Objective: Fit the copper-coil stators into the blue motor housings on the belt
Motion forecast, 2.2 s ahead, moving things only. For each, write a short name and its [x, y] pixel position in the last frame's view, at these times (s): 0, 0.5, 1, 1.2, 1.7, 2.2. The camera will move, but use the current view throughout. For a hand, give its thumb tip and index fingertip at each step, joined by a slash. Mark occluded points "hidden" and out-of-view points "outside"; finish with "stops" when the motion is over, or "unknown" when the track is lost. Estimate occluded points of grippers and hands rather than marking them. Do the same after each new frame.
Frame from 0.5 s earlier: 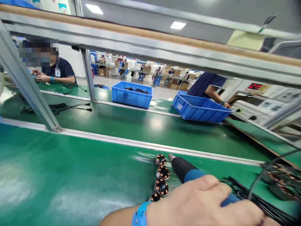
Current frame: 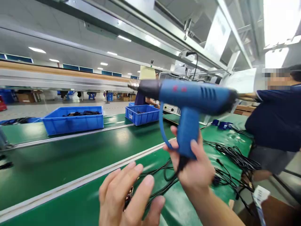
blue heat gun: [188, 100] [129, 80] hidden hidden hidden hidden
left hand: [151, 187]/[150, 182] [118, 192]/[115, 184] outside outside [136, 213]/[136, 203] [135, 212]/[141, 214]
right hand: [188, 138]/[188, 124] [148, 106]/[142, 106] [140, 218]/outside [140, 212]/[142, 221] [140, 190]/[140, 198] [138, 191]/[142, 201]

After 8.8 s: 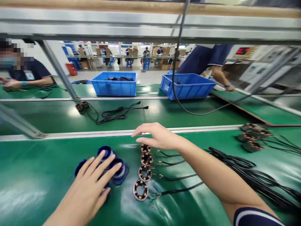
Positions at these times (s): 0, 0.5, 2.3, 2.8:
blue motor housing: [106, 154] [132, 142] [171, 135] [171, 135]
blue motor housing: [119, 171] [119, 171] [119, 171] [143, 149]
left hand: [106, 184]/[120, 167] [130, 146]/[132, 134] [115, 186]/[113, 168] [136, 160]/[130, 150]
right hand: [137, 143]/[132, 139] [148, 152]/[146, 142] [161, 164]/[156, 143] [149, 164]/[146, 149]

